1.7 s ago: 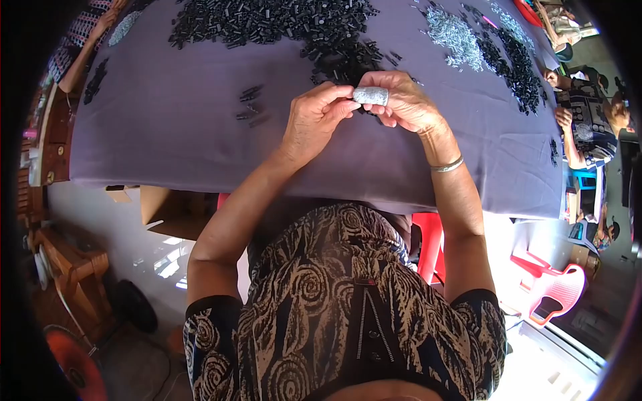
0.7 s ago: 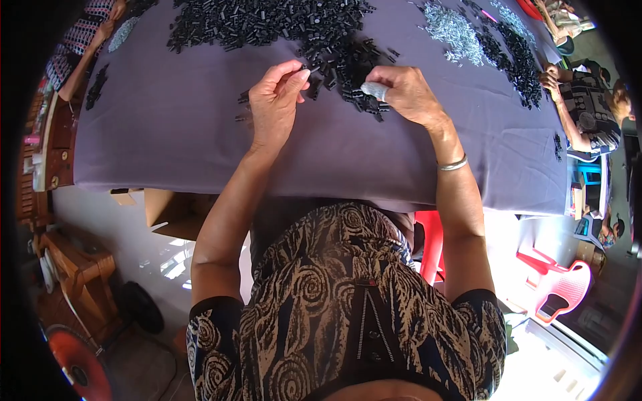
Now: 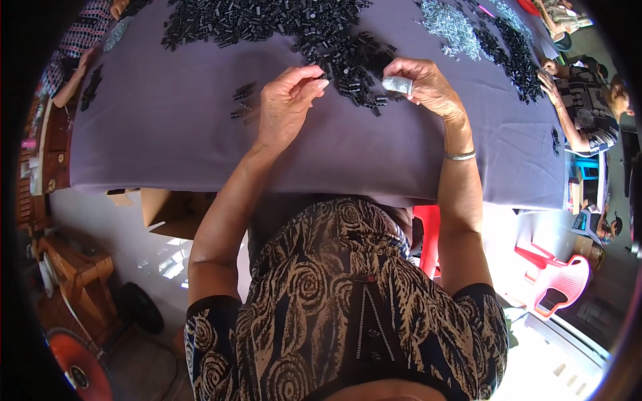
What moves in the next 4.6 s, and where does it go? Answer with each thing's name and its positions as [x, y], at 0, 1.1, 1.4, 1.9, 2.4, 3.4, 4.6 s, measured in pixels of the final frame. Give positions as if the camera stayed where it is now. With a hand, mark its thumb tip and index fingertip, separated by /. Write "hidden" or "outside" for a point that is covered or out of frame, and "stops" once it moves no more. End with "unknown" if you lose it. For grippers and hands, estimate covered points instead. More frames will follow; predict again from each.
small black plastic connector: [324, 76] [329, 78] [336, 83] [342, 86] [341, 85] [342, 88] [349, 88]
left hand: [323, 82]/[323, 71] [329, 85]/[330, 74] [336, 89]/[337, 78] [341, 93]/[342, 81] [341, 93]/[343, 79] [343, 96]/[347, 88] [346, 95]/[350, 85]
right hand: [390, 88]/[384, 80] [376, 112]/[388, 106] [379, 119]/[383, 112] [360, 84]/[357, 78] [351, 78]/[348, 74] [351, 89]/[353, 82] [357, 81]/[356, 78]

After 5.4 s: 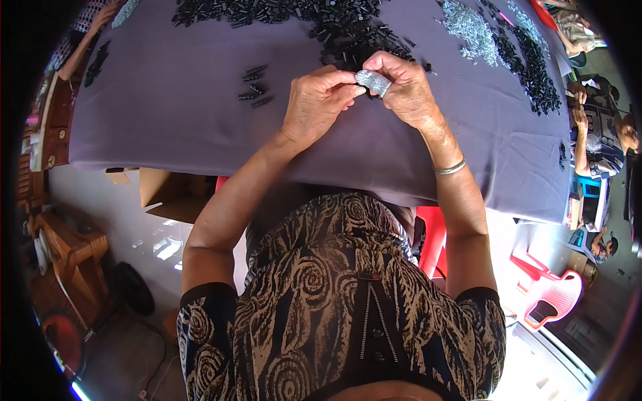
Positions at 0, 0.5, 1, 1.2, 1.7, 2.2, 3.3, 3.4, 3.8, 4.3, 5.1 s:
small black plastic connector: [359, 83] [362, 76] [370, 75] [371, 77] [375, 90] hidden hidden hidden hidden hidden hidden
left hand: [361, 90]/[361, 81] [361, 85]/[362, 74] [371, 85]/[369, 73] [373, 88]/[371, 76] [398, 96]/[406, 75] [416, 69]/[414, 74] [262, 87]/[246, 60] [278, 101]/[262, 59] [239, 76]/[238, 66] [273, 47]/[273, 34] [326, 57]/[328, 49]
right hand: [364, 78]/[363, 75] [377, 58]/[367, 65] [403, 54]/[365, 88] [386, 67]/[371, 99] [390, 87]/[368, 95] [406, 65]/[392, 90] [364, 83]/[375, 97] [363, 86]/[374, 97] [371, 80]/[377, 90] [444, 42]/[440, 62] [473, 47]/[471, 47]

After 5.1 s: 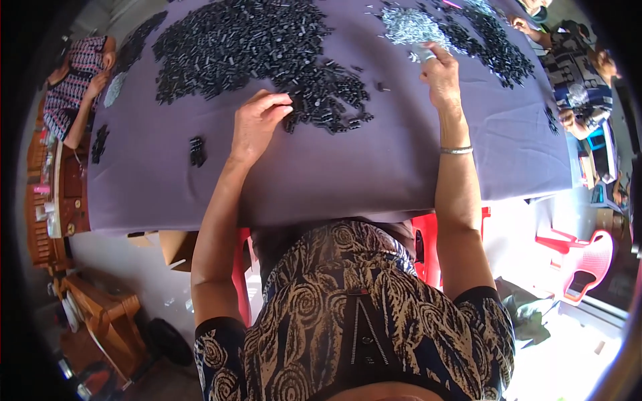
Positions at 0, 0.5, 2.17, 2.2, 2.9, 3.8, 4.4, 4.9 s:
small black plastic connector: hidden hidden [319, 111] [320, 111] [325, 112] [310, 109] [304, 108] [295, 107]
left hand: [288, 107]/[288, 99] [277, 107]/[277, 98] [310, 109]/[314, 101] [311, 109]/[314, 102] [321, 120]/[321, 107] [309, 118]/[308, 106] [302, 116]/[303, 103] [294, 115]/[293, 103]
right hand: [418, 49]/[416, 50] [394, 89]/[394, 86] [331, 108]/[328, 101] [332, 107]/[328, 101] [334, 107]/[331, 102] [368, 70]/[363, 66] [380, 82]/[385, 79] [387, 63]/[393, 59]

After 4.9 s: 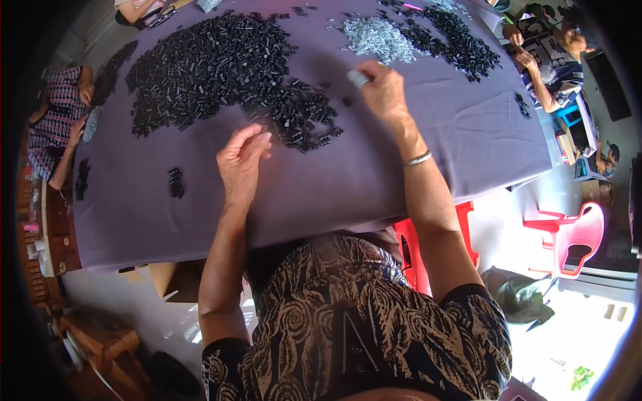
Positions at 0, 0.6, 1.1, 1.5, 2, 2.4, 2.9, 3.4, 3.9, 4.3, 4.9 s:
small black plastic connector: [266, 129] [268, 128] [272, 131] [289, 135] [291, 137] [289, 136] [289, 135] [288, 136] [284, 135] [287, 131] [292, 135]
left hand: [266, 137]/[263, 126] [272, 133]/[269, 125] [277, 135]/[274, 126] [291, 141]/[290, 129] [298, 143]/[292, 131] [296, 142]/[290, 130] stops
right hand: [352, 75]/[358, 70] [340, 112]/[336, 104] [342, 109]/[342, 105] [308, 121]/[299, 114] [304, 126]/[299, 121] [303, 127]/[296, 123] [303, 129]/[295, 122] [298, 129]/[293, 126] [294, 129]/[290, 123] [301, 122]/[289, 122] [304, 123]/[299, 115]

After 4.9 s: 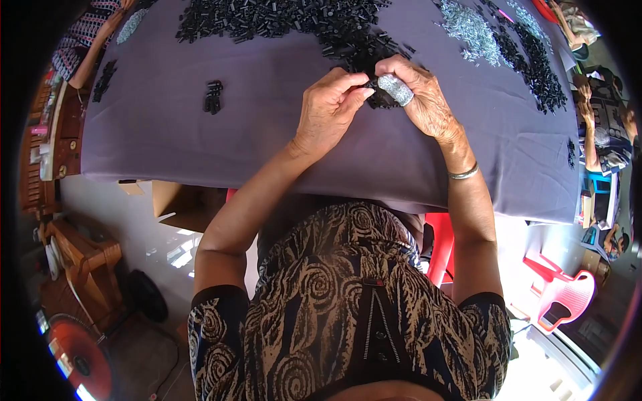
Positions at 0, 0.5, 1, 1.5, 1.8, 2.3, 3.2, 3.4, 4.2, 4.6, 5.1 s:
small black plastic connector: [371, 84] [364, 82] [374, 82] hidden hidden hidden [255, 87] stops
handful of small silver metal parts: hidden hidden hidden hidden hidden hidden hidden hidden hidden [480, 52] [465, 86]
left hand: [363, 91]/[364, 80] [363, 89]/[366, 79] [371, 93]/[371, 79] [376, 104]/[382, 75] [377, 110]/[386, 108] [370, 101]/[378, 103] [263, 89]/[260, 69] [321, 84]/[323, 63] [375, 81]/[370, 63] [346, 90]/[346, 78] [349, 93]/[349, 80]
right hand: [385, 78]/[381, 68] [375, 85]/[375, 84] [413, 57]/[378, 81] [377, 87]/[366, 111] [379, 102]/[346, 121] [365, 98]/[343, 121] [426, 69]/[433, 69] [422, 73]/[428, 72] [381, 69]/[380, 71] [474, 50]/[482, 41] [446, 83]/[447, 67]

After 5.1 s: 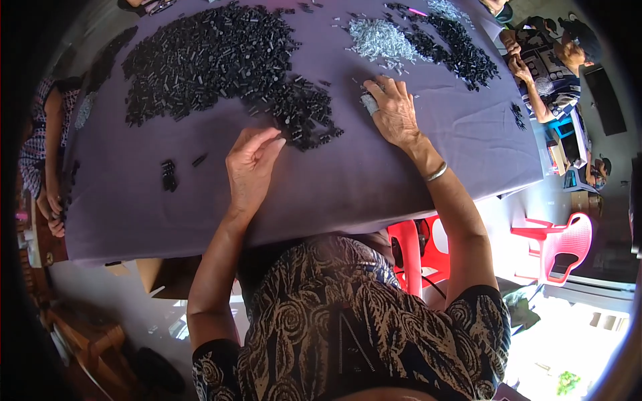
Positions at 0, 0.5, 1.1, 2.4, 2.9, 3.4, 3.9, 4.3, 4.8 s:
small black plastic connector: [281, 135] [288, 139] [293, 141] [291, 135] [287, 135] [288, 136] [273, 128] stops
handful of small silver metal parts: [381, 100] [373, 110] stops
right hand: [371, 101]/[368, 85] [430, 94]/[428, 83] [443, 120]/[436, 113] [298, 121]/[294, 123] [291, 129]/[297, 132] [327, 88]/[325, 98] [312, 128]/[306, 123] [312, 132]/[307, 127] [315, 120]/[311, 112]

